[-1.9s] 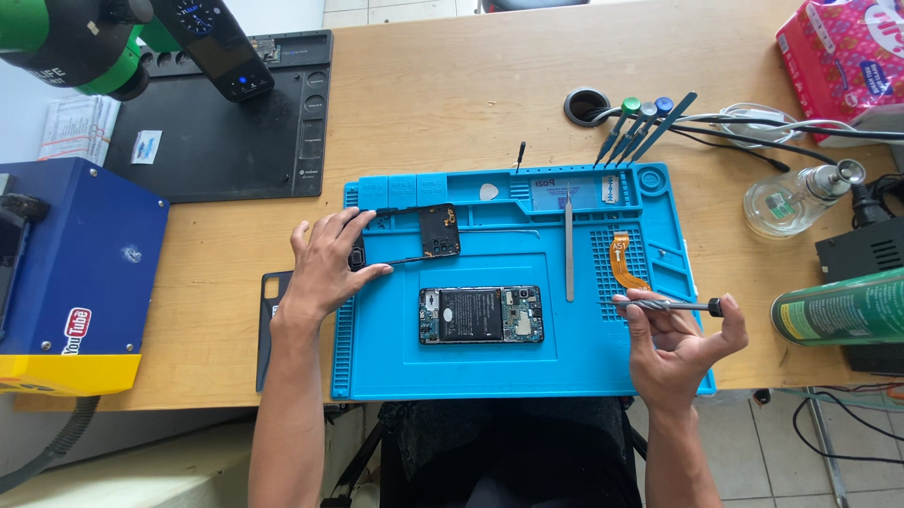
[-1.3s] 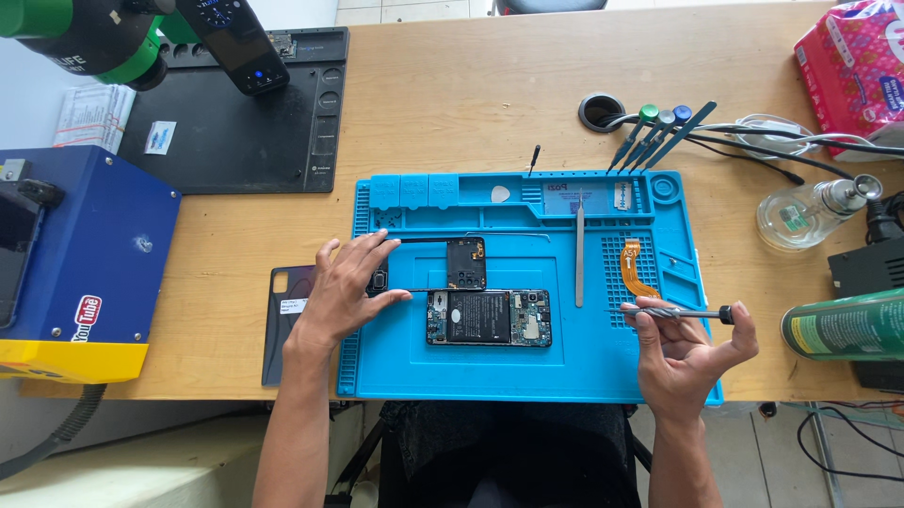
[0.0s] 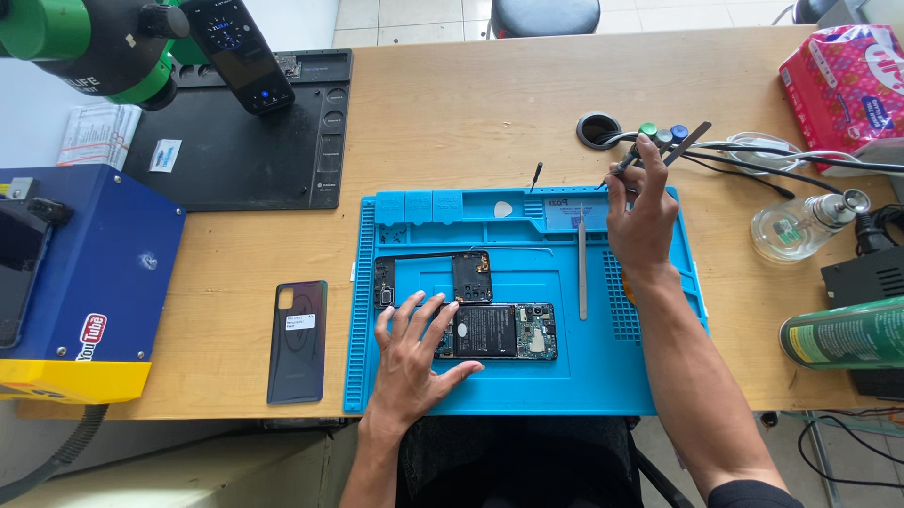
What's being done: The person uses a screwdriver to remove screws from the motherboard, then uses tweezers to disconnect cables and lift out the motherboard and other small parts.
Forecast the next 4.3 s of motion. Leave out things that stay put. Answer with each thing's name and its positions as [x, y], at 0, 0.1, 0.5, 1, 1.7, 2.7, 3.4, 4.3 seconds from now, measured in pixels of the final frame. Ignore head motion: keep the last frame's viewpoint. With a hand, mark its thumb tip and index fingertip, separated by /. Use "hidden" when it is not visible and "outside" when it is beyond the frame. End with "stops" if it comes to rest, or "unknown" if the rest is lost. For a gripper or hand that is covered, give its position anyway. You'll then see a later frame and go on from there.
silver metal tweezers: [582, 267] [582, 267] [582, 267] [582, 267] [582, 267] [633, 245] [609, 212] [814, 337]
right hand: [611, 183]/[644, 147] [612, 182]/[645, 146] [604, 181]/[639, 143] [604, 177]/[640, 134] [571, 239]/[599, 238] [607, 210]/[615, 212] [578, 174]/[589, 182] [818, 336]/[753, 302]

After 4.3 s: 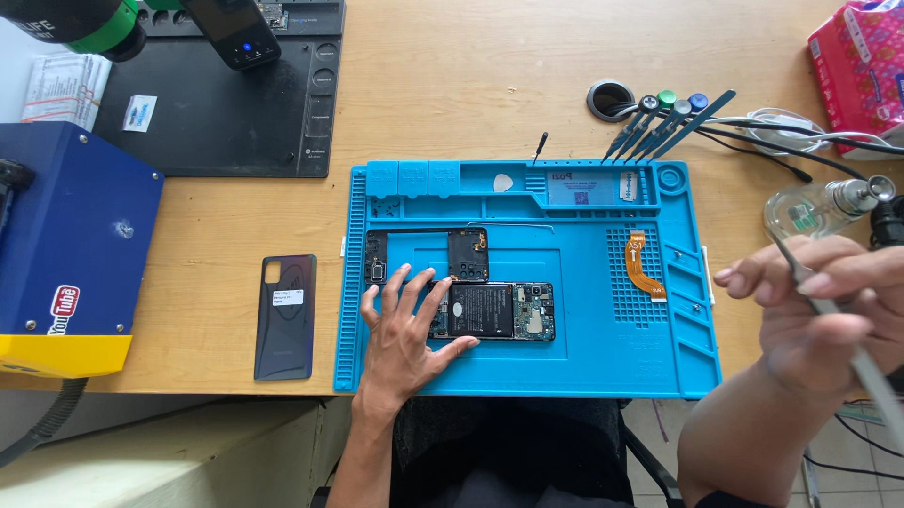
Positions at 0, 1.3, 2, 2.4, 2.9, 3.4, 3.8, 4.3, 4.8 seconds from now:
silver metal tweezers: [845, 336] [572, 408] [571, 407] [575, 409] [578, 409] [579, 408] [583, 410] stops
right hand: [849, 335]/[774, 293] [547, 397]/[544, 371] [546, 394]/[543, 367] [550, 392]/[546, 364] [552, 391]/[551, 362] [554, 389]/[554, 361] [555, 393]/[558, 368] stops

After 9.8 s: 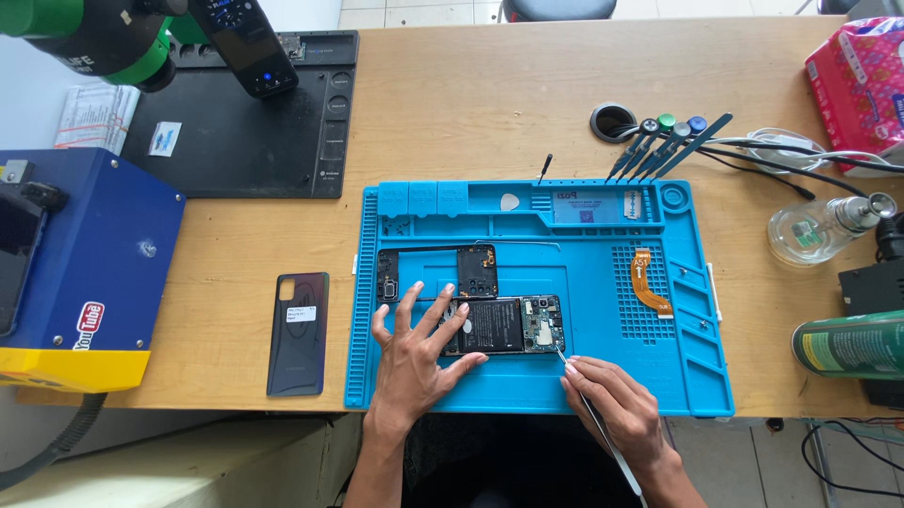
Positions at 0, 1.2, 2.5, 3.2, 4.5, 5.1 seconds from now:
silver metal tweezers: [599, 422] [604, 424] [603, 422] [611, 419] [636, 362] [647, 354]
phone motherboard: [542, 325] [542, 323] [541, 323] [544, 319] [542, 333] [547, 355]
left hand: [484, 365]/[467, 318] [485, 366]/[468, 318] [532, 374]/[512, 297] [553, 356]/[543, 289] [548, 386]/[514, 342] [526, 393]/[522, 383]
right hand: [562, 396]/[565, 379] [566, 394]/[568, 379] [567, 396]/[568, 379] [566, 393]/[569, 380] [580, 355]/[586, 336] [581, 342]/[586, 324]

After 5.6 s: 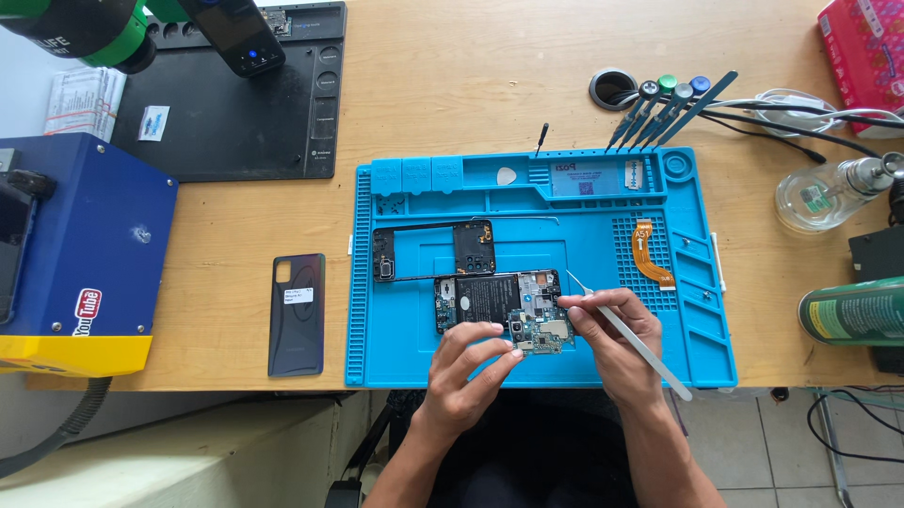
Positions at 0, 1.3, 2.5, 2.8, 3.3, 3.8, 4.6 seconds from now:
silver metal tweezers: [631, 337] [609, 338] [597, 323] [579, 286] stops
left hand: [515, 363]/[520, 360] [520, 363]/[504, 315] [521, 368]/[511, 323] stops
right hand: [578, 322]/[583, 306] [560, 337]/[560, 314] [595, 318]/[585, 291] [611, 297]/[583, 290] [588, 322]/[566, 311] [537, 351]/[528, 334] [541, 341]/[529, 335]

